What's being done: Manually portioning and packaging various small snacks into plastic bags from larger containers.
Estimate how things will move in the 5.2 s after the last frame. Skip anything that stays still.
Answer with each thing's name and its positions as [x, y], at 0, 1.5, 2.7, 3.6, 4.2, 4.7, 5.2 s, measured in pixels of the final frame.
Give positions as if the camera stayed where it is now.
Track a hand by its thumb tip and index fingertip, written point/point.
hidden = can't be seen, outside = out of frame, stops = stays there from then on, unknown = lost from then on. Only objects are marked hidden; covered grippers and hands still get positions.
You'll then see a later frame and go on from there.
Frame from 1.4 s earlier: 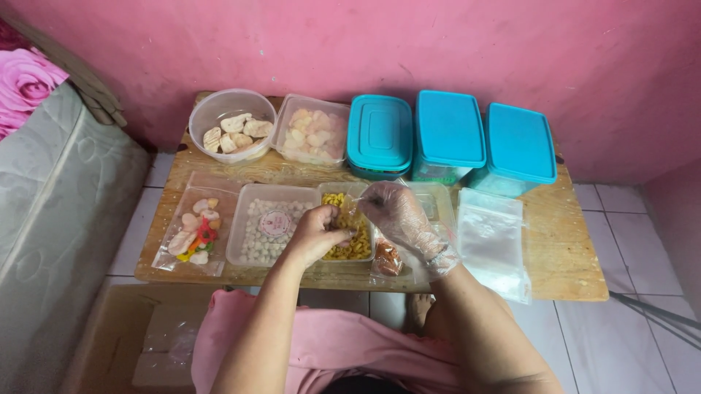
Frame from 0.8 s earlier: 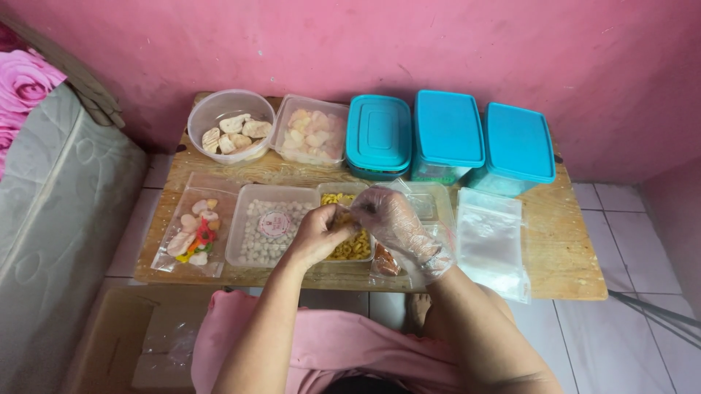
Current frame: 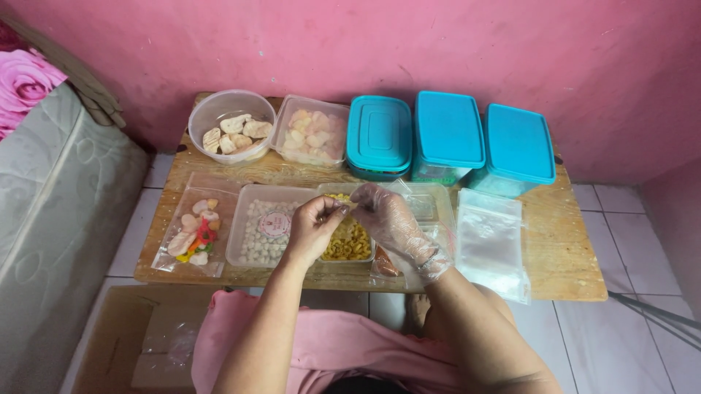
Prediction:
right hand: [355, 217]/[352, 201] [359, 216]/[356, 215] [360, 215]/[357, 215] [355, 216]/[354, 216] [350, 219]/[350, 214] [342, 224]/[347, 219] [343, 226]/[349, 217]

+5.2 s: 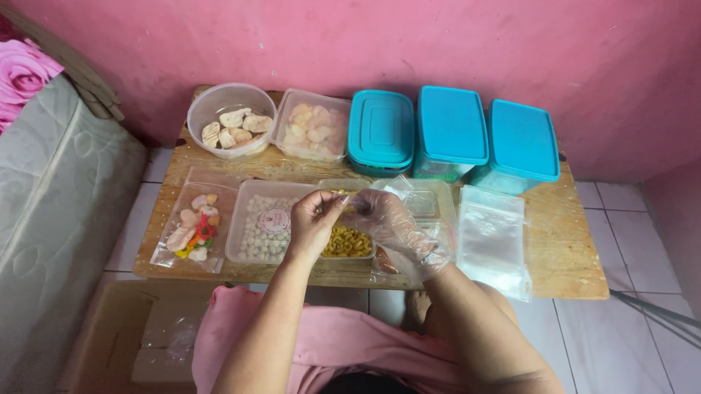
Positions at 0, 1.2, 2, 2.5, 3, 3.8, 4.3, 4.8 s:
small zip bag of yellow macaroni: [345, 212] [349, 214] [346, 204] [413, 169] [397, 179] [521, 128] [506, 135] [401, 192]
left hand: [347, 201]/[344, 200] [350, 202]/[346, 200] [358, 214]/[350, 213] [335, 200]/[331, 193] [298, 180]/[306, 202] [277, 184]/[266, 180] [281, 186]/[270, 183] [288, 186]/[281, 186]
right hand: [344, 222]/[350, 213] [344, 219]/[352, 216] [348, 219]/[353, 206] [428, 165]/[431, 167] [412, 175]/[412, 170] [533, 137]/[539, 136] [520, 142]/[524, 142] [411, 190]/[412, 185]

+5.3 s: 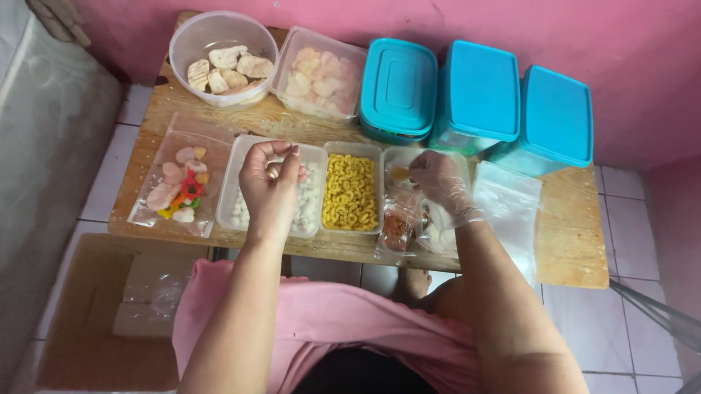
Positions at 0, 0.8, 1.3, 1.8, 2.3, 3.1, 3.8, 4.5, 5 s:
small zip bag of yellow macaroni: [402, 173] [493, 129] [483, 127] [430, 131] [403, 138] [377, 161] [388, 160] stops
small clear zip bag: [410, 170] [410, 170] [410, 170] [410, 170] [410, 170] [410, 170] [410, 170] [439, 177] [476, 152]
left hand: [296, 149]/[289, 147] [368, 248]/[366, 243] [362, 250]/[361, 257] [377, 232]/[376, 235] [361, 229]/[359, 214] [328, 213]/[306, 191] [340, 200]/[323, 175] [358, 199]/[347, 177] [369, 190]/[359, 178]
right hand: [411, 172]/[413, 169] [504, 144]/[511, 143] [494, 144]/[497, 142] [449, 142]/[451, 141] [422, 146]/[425, 142] [386, 162]/[394, 157] [457, 170]/[458, 171] [435, 175]/[437, 174] [464, 156]/[468, 150]

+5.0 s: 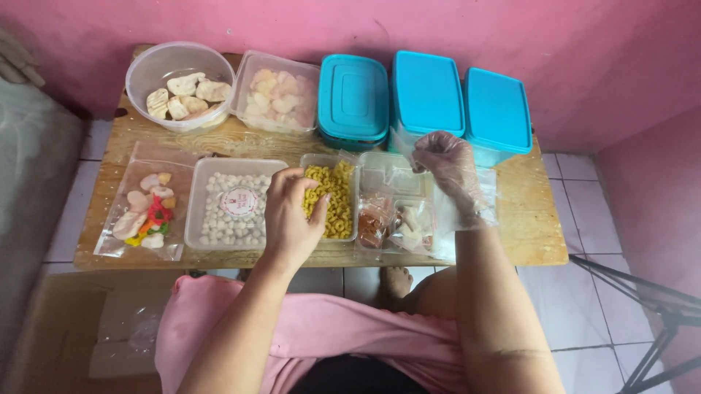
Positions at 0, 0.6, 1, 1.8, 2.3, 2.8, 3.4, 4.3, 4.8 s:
small clear zip bag: [407, 148] [347, 198] [316, 188] [311, 201] [317, 192] [312, 198] [314, 204] stops
left hand: [328, 197]/[316, 186] [333, 200]/[331, 190] [313, 192]/[311, 176] [322, 195]/[317, 183] [323, 196]/[319, 187] [316, 191]/[318, 192] [316, 196]/[311, 203] [319, 201]/[313, 210] [318, 202]/[311, 213]
right hand: [414, 155]/[417, 149] [368, 182]/[365, 175] [411, 153]/[409, 146] [319, 201]/[314, 198] [323, 202]/[320, 200] [328, 200]/[327, 197] [337, 184]/[335, 188] [332, 194]/[328, 185] [330, 199]/[321, 196]

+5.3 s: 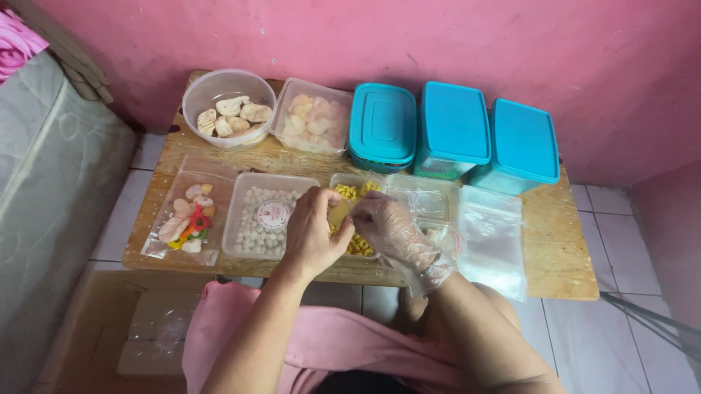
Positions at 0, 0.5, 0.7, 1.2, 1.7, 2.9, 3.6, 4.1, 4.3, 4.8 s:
small clear zip bag: [341, 212] [345, 223] [342, 220] [236, 189] [201, 190] [231, 185] [193, 193] [169, 196] [164, 200] [157, 201]
left hand: [349, 218]/[342, 202] [343, 239]/[343, 217] [343, 240]/[341, 216] [263, 179]/[250, 184] [225, 169]/[213, 179] [255, 170]/[243, 177] [205, 168]/[202, 181] [184, 171]/[184, 186] [177, 174]/[178, 189] [169, 177]/[170, 191]
right hand: [349, 224]/[351, 221] [345, 229]/[343, 223] [338, 228]/[341, 222] [316, 238]/[315, 205] [286, 257]/[286, 237] [295, 166]/[309, 170] [302, 161]/[314, 162] [303, 184]/[308, 175] [306, 190]/[310, 179] [316, 193]/[322, 179]

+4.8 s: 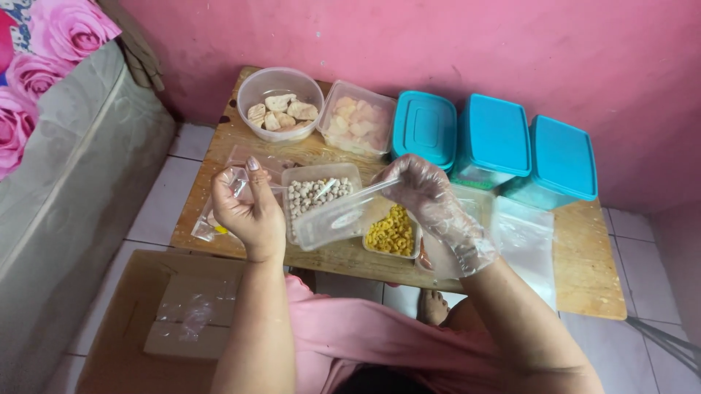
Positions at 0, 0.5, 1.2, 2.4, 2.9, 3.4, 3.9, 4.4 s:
small clear zip bag: [238, 183] [296, 179] [303, 180] [319, 193] [321, 197] [292, 182] [306, 192] [313, 192]
clear lid with round sticker: [343, 217] [464, 220] [459, 228] stops
left hand: [252, 161]/[250, 174] [314, 167]/[303, 173] [317, 184]/[306, 177] [331, 204]/[319, 199] [332, 206]/[322, 197] [310, 180]/[296, 178] [316, 194]/[304, 191] [316, 203]/[309, 196]
right hand: [380, 190]/[387, 177] [489, 182]/[491, 174] [329, 224]/[328, 210] [323, 190]/[310, 181] [327, 193]/[315, 187] [316, 231]/[322, 227] [326, 211]/[324, 208] [326, 179]/[324, 172]

